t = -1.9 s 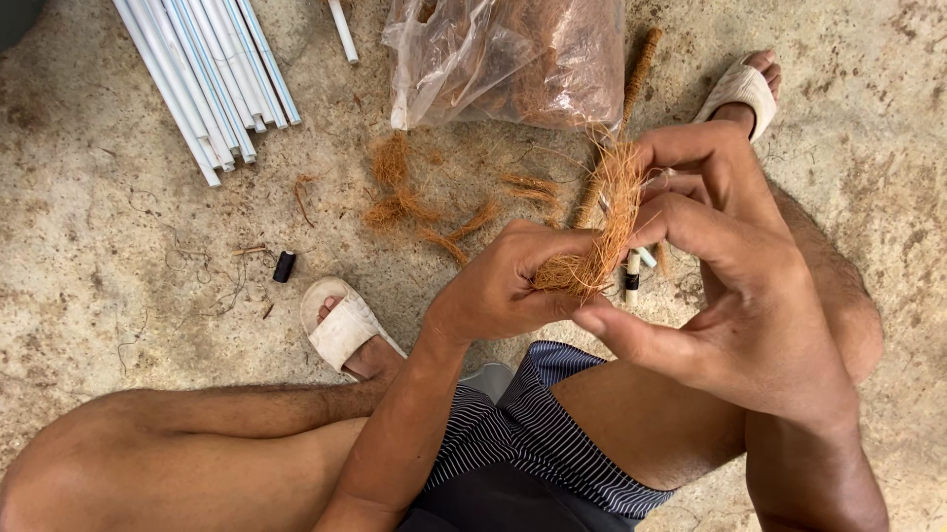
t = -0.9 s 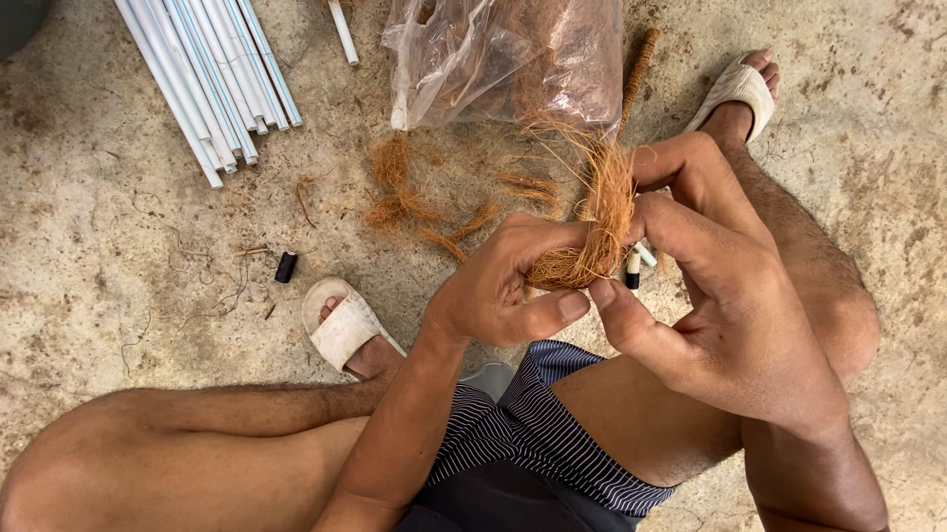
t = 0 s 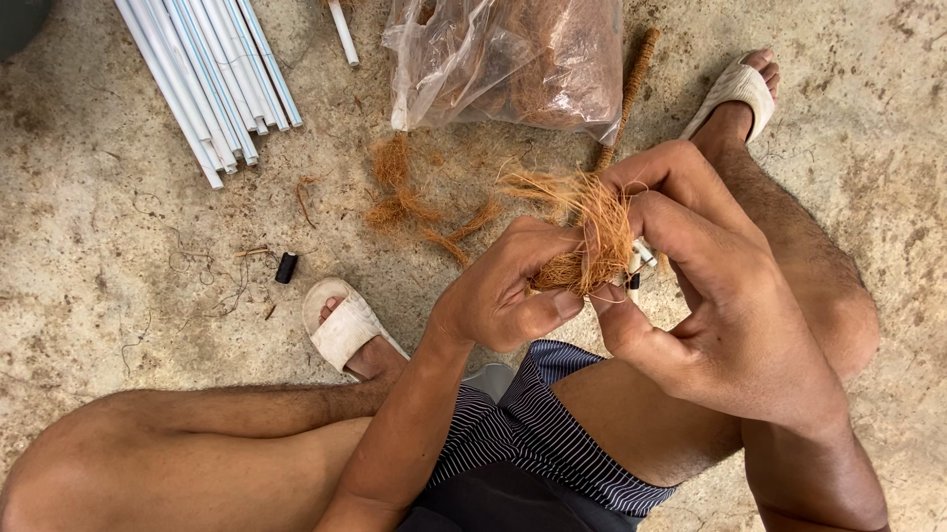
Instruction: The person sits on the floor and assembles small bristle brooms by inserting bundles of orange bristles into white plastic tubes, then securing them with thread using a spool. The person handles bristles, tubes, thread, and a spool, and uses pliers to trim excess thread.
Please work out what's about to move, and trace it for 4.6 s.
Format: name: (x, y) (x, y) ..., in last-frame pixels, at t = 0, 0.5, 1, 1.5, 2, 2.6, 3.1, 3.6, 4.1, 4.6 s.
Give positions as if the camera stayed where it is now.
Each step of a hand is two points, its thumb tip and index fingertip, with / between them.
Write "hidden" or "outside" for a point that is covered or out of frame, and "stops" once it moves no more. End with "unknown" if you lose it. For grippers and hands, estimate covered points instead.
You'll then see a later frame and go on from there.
left hand: (572, 309)/(611, 262) (565, 312)/(593, 279) (565, 309)/(592, 280) (569, 307)/(587, 284) (564, 303)/(565, 284) (581, 306)/(594, 284) (596, 302)/(577, 297) (583, 297)/(584, 289) (567, 288)/(579, 287) (562, 286)/(564, 286)
right hand: (607, 299)/(599, 263) (593, 304)/(587, 255) (607, 299)/(603, 249) (601, 299)/(585, 254) (607, 297)/(570, 247) (602, 286)/(587, 253) (593, 281)/(580, 240) (593, 266)/(586, 253) (595, 290)/(564, 215) (593, 290)/(564, 217)

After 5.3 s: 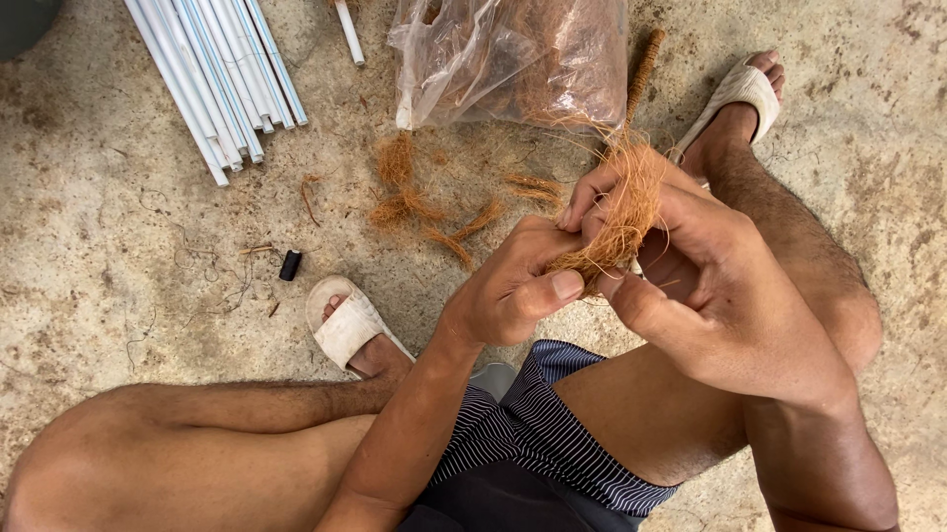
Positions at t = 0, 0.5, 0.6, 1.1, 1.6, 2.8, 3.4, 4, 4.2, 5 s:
white tube with orange bristle head: (610, 239) (592, 232) (591, 231) (603, 232) (611, 232) (595, 233) (577, 233) (572, 223) stops
left hand: (568, 288)/(581, 287) (562, 277)/(601, 266) (564, 276)/(598, 271) (575, 279)/(590, 275) (571, 282)/(583, 280) (572, 270)/(569, 291) (572, 271)/(567, 291) (547, 243)/(538, 271) (549, 238)/(541, 269) (552, 244)/(538, 278)
right hand: (619, 286)/(578, 244) (585, 273)/(593, 232) (590, 266)/(597, 229) (613, 271)/(599, 231) (612, 273)/(585, 220) (606, 262)/(580, 242) (588, 253)/(579, 248) (582, 278)/(580, 223) (579, 269)/(575, 219) (570, 268)/(584, 224)

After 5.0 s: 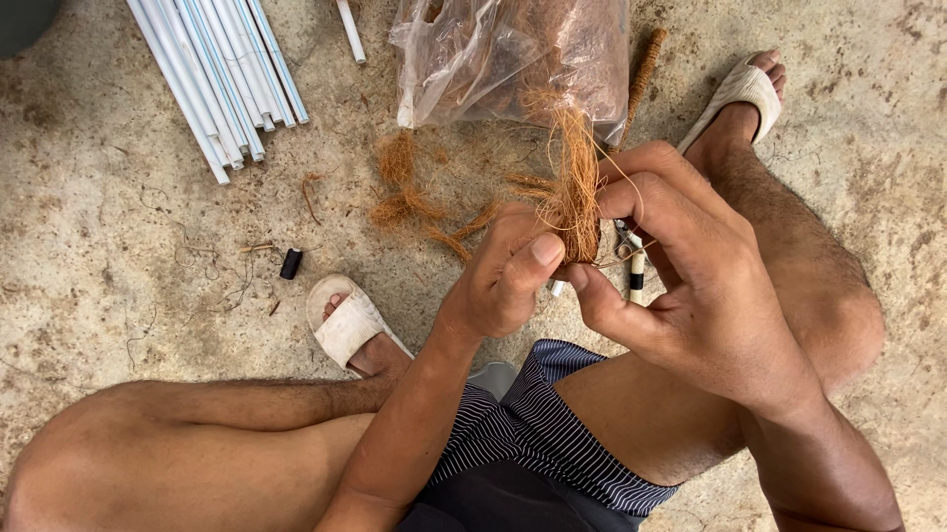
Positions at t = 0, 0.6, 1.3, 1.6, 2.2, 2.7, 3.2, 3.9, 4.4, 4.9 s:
left hand: (555, 244)/(540, 277) (566, 261)/(561, 279) (567, 257)/(557, 280) (561, 255)/(561, 285) (558, 251)/(541, 281) (559, 251)/(540, 282) (558, 250)/(552, 282) (559, 250)/(546, 281) (556, 246)/(545, 281) (567, 261)/(557, 279)

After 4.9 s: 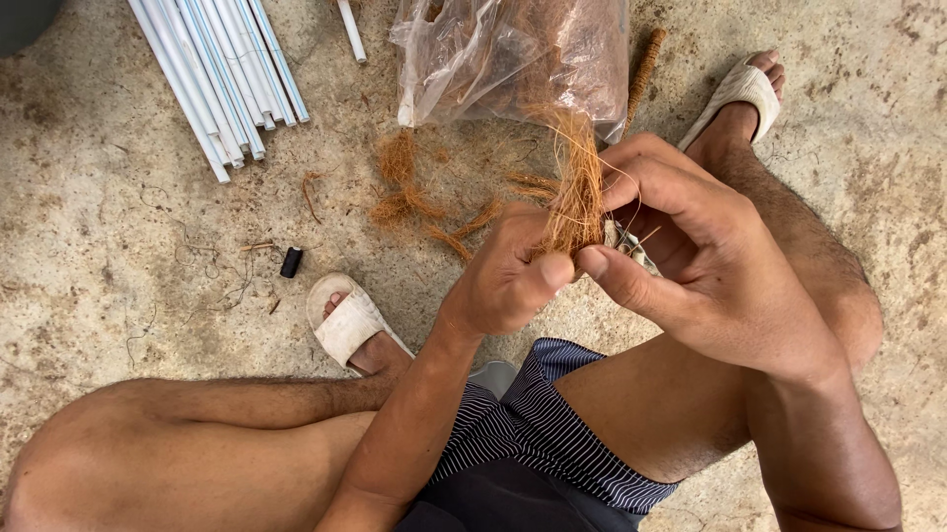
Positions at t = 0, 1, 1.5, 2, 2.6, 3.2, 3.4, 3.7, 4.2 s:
white tube with orange bristle head: (573, 222) (562, 267) (573, 262) (539, 189) (532, 179) (552, 180) (563, 178) (540, 176) (542, 184)
left hand: (568, 261)/(558, 279) (584, 284)/(600, 267) (540, 288)/(587, 265) (565, 254)/(562, 217) (414, 143)/(472, 97) (602, 199)/(594, 186) (610, 187)/(604, 176) (577, 161)/(579, 165) (595, 173)/(574, 176)
right hand: (586, 267)/(578, 229) (549, 315)/(522, 243) (535, 305)/(537, 259) (514, 224)/(507, 197) (517, 196)/(506, 188) (533, 209)/(519, 176) (545, 211)/(533, 148) (598, 204)/(579, 179) (555, 217)/(543, 132)

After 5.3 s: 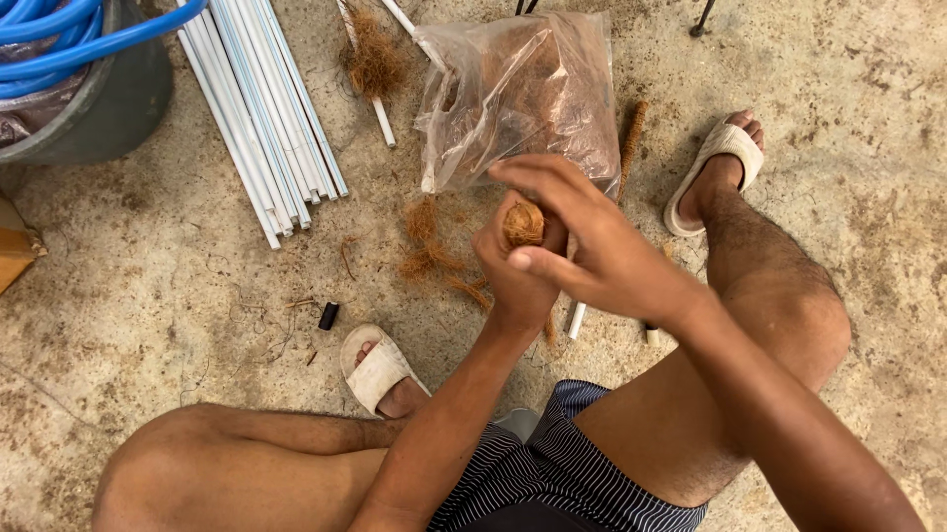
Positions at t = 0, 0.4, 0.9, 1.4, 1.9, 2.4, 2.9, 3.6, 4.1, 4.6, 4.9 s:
white tube with orange bristle head: (522, 226) (564, 255) (564, 255) (518, 256) (490, 270) (370, 242) (333, 225) (262, 235) (233, 233) (239, 230) (241, 229)
small orange bristle tuft: (442, 247) (442, 247) (442, 247) (442, 247) (442, 247) (442, 247) (442, 247) (442, 247) (442, 247) (426, 237) (422, 223)
left hand: (563, 212)/(559, 205) (608, 274)/(602, 253) (581, 306)/(599, 244) (557, 234)/(510, 230) (486, 239)/(452, 236) (349, 222)/(342, 251) (333, 197)/(314, 239) (253, 207)/(254, 245) (223, 211)/(230, 248) (240, 205)/(253, 243) (241, 202)/(249, 241)
right hand: (509, 254)/(496, 173) (583, 288)/(529, 249) (558, 292)/(542, 279) (621, 114)/(548, 113) (572, 152)/(536, 154) (591, 231)/(601, 243) (580, 263)/(588, 261) (486, 301)/(494, 281) (476, 272)/(481, 269) (456, 269)/(459, 244) (474, 249)/(472, 239)

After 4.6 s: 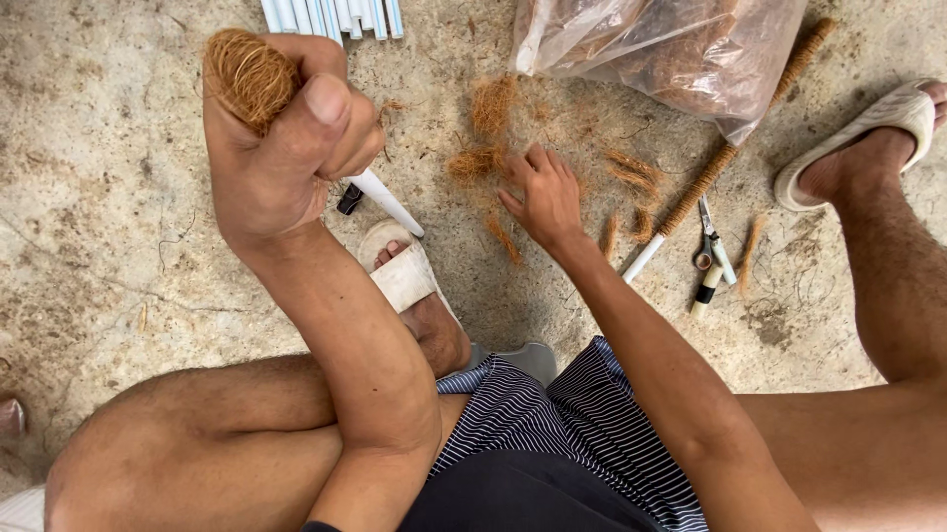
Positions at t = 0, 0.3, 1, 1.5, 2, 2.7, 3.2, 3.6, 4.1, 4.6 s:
white tube with orange bristle head: (303, 130) (309, 130) (362, 123) (572, 158) (714, 180) (715, 155) (703, 160) (699, 158) (718, 155) (703, 193)
small orange bristle tuft: (642, 225) (642, 225) (639, 210) (661, 210) (890, 221) outside (909, 183) (900, 180) (907, 182) outside
small orange bristle tuft: (505, 160) (513, 145) (571, 148) hidden hidden hidden hidden hidden hidden hidden
left hand: (319, 91)/(316, 150) (323, 87)/(312, 146) (386, 62)/(385, 106) (689, 155)/(684, 162) (799, 226)/(799, 185) (823, 159)/(802, 161) (807, 163)/(777, 167) (804, 153)/(779, 160) (803, 173)/(776, 171) (803, 150)/(791, 151)
right hand: (503, 193)/(515, 164) (528, 172)/(530, 160) (630, 216)/(644, 217) (670, 213)/(668, 204) (834, 221)/(841, 200) (935, 181)/(938, 174) (804, 211)/(880, 158) (843, 192)/(842, 189) (856, 184)/(845, 190) outside

